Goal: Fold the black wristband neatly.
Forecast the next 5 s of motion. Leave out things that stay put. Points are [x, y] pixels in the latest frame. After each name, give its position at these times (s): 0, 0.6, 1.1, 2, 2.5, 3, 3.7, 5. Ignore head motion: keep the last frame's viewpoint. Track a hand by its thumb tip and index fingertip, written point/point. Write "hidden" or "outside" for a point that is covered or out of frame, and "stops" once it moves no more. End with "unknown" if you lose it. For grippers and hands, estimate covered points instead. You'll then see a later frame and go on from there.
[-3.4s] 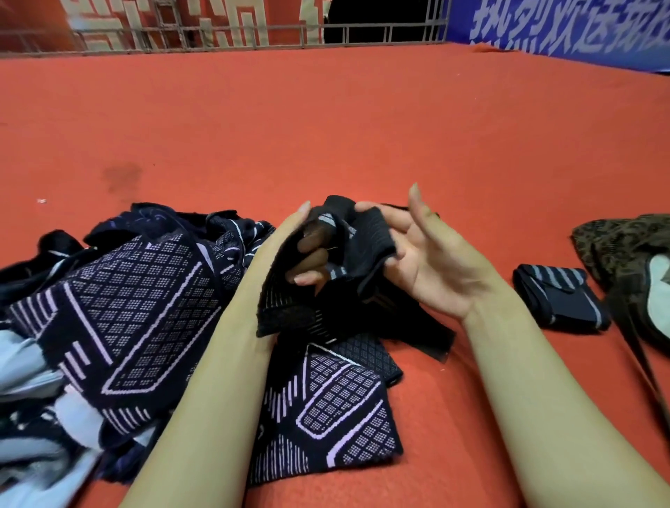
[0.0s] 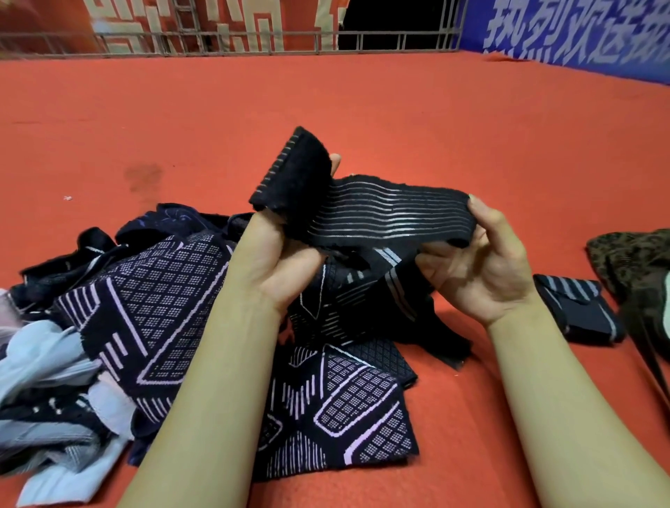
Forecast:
black wristband with thin white pinstripes: hidden hidden [423, 207] [351, 242] [352, 244] [357, 247] stops

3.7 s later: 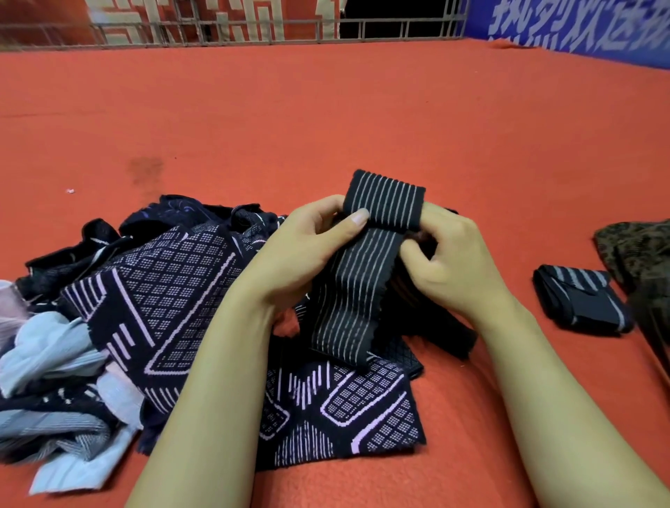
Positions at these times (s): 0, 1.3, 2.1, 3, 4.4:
black wristband with thin white pinstripes: [368, 241] [366, 239] [364, 248] [376, 210] [380, 222]
left hand: [361, 217]/[372, 221] [357, 219]/[369, 209] [351, 215]/[362, 195] [356, 166]/[362, 155] [339, 197]/[364, 178]
right hand: [412, 239]/[385, 222] [420, 186]/[410, 229] [388, 223]/[379, 194] [396, 200]/[378, 197] [394, 205]/[389, 189]

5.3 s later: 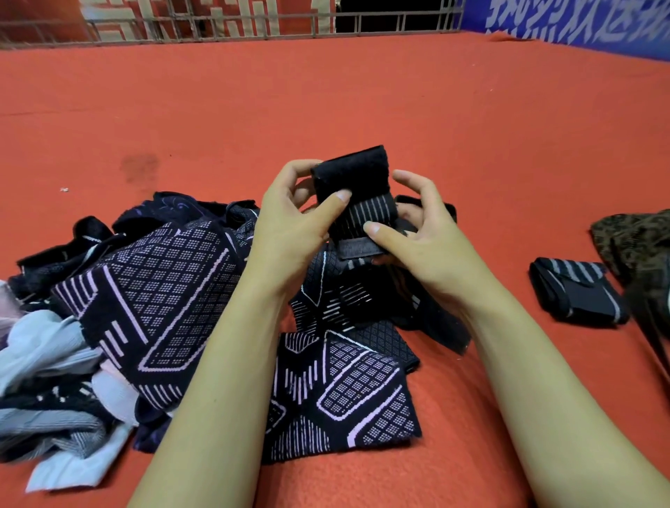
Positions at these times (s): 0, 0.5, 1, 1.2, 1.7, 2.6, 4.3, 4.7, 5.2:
black wristband with thin white pinstripes: [356, 199] [360, 193] [352, 196] [357, 204] [359, 225] [375, 221] [506, 298] stops
black wrist wrap with grey double stripe: [422, 242] [422, 242] [422, 242] [422, 242] [422, 242] [422, 242] [422, 242] [425, 239] [433, 204]
black grey-striped wrist wrap with brownish velcro tab: [424, 311] [424, 311] [424, 311] [424, 311] [424, 311] [424, 311] [401, 275] [362, 270] [386, 310]
left hand: [347, 199]/[335, 178] [354, 195]/[347, 171] [333, 195]/[329, 175] [347, 207]/[341, 182] [358, 230]/[356, 198] [361, 228]/[363, 199] [398, 256]/[389, 253] [341, 231]/[340, 229] [391, 241]/[405, 206]
right hand: [367, 222]/[393, 172] [377, 209]/[380, 181] [376, 214]/[399, 171] [373, 232]/[372, 181] [372, 227]/[369, 222] [386, 210]/[398, 196] [496, 238]/[489, 224] [413, 248]/[422, 248] [449, 193]/[428, 190]

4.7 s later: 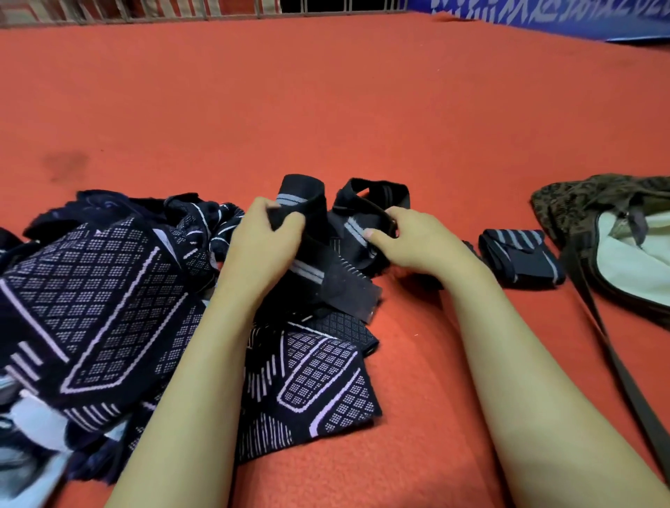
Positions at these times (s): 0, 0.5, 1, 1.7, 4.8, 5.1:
black wrist wrap with grey double stripe: [366, 218] [355, 185] [349, 192] [408, 191] [294, 225] [289, 225]
black grey-striped wrist wrap with brownish velcro tab: [309, 257] [330, 294] [330, 294] [306, 283] [278, 334] [278, 334]
left hand: [290, 218]/[289, 217] [341, 224]/[352, 188] [316, 220]/[312, 222] [292, 237]/[329, 198] [230, 126]/[262, 143] [257, 125]/[309, 154]
right hand: [367, 230]/[377, 229] [396, 172]/[375, 170] [392, 167]/[397, 147] [448, 163]/[431, 179] [377, 188]/[369, 178] [374, 179]/[374, 201]

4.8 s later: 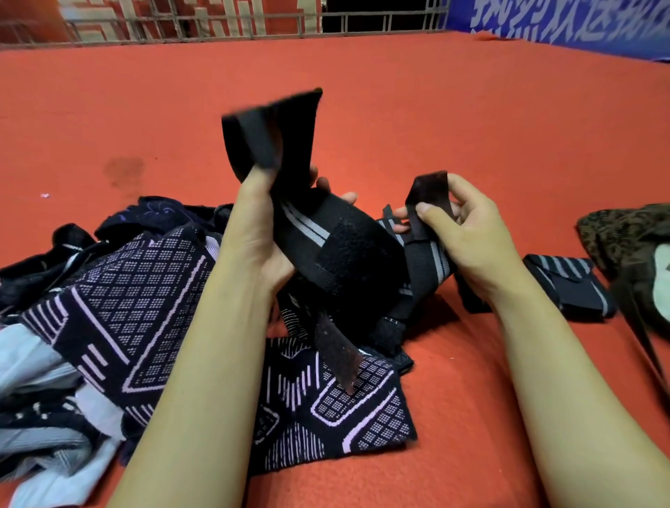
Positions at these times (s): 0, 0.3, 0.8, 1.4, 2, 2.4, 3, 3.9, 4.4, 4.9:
black wrist wrap with grey double stripe: [340, 241] [337, 241] [369, 262] [436, 248] [395, 243] [399, 252] [394, 251] [391, 235] [399, 229] [381, 212]
left hand: [287, 145]/[315, 162] [312, 145]/[357, 173] [354, 154]/[372, 185] [366, 199]/[368, 226] [365, 186]/[336, 144] [344, 220]/[381, 192] [350, 210]/[372, 178] [351, 189]/[369, 197] [392, 198]/[404, 212] [336, 171]/[343, 166]
right hand: [419, 208]/[413, 198] [419, 199]/[418, 221] [376, 219]/[376, 257] [442, 200]/[418, 191] [394, 194]/[392, 232] [403, 193]/[383, 215] [403, 173]/[388, 238] [411, 173]/[416, 204] [422, 169]/[405, 192] [442, 172]/[420, 171]

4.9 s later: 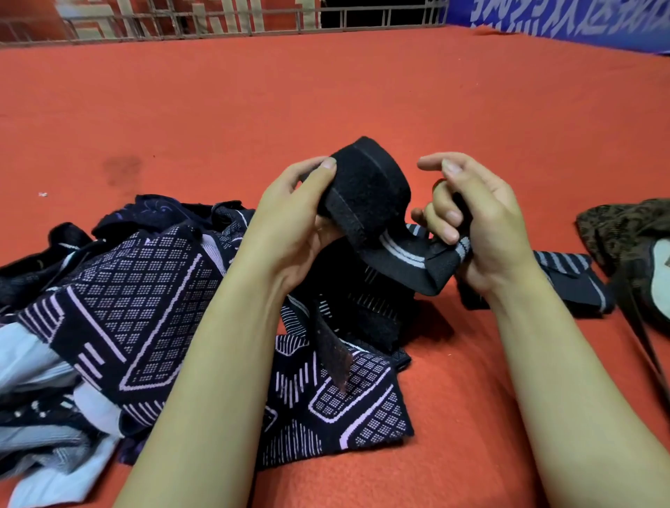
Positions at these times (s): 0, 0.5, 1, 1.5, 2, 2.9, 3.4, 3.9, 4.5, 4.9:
black wrist wrap with grey double stripe: [377, 209] [384, 209] [389, 224] [393, 233] [383, 207] [347, 180] [374, 180] [375, 201] [370, 202] [369, 212]
left hand: [332, 168]/[339, 163] [370, 192]/[376, 183] [409, 239]/[390, 179] [390, 227]/[371, 204] [356, 185]/[351, 191] [311, 144]/[306, 132] [366, 146]/[361, 159] [356, 154]/[358, 182] [399, 230]/[351, 188] [391, 245]/[358, 178]
right hand: [438, 169]/[416, 168] [391, 195]/[409, 208] [409, 170]/[424, 203] [455, 156]/[458, 153] [473, 161]/[461, 144] [392, 232]/[373, 203] [398, 218]/[382, 214] [392, 234]/[367, 182] [407, 207]/[390, 162] [399, 188]/[396, 158]

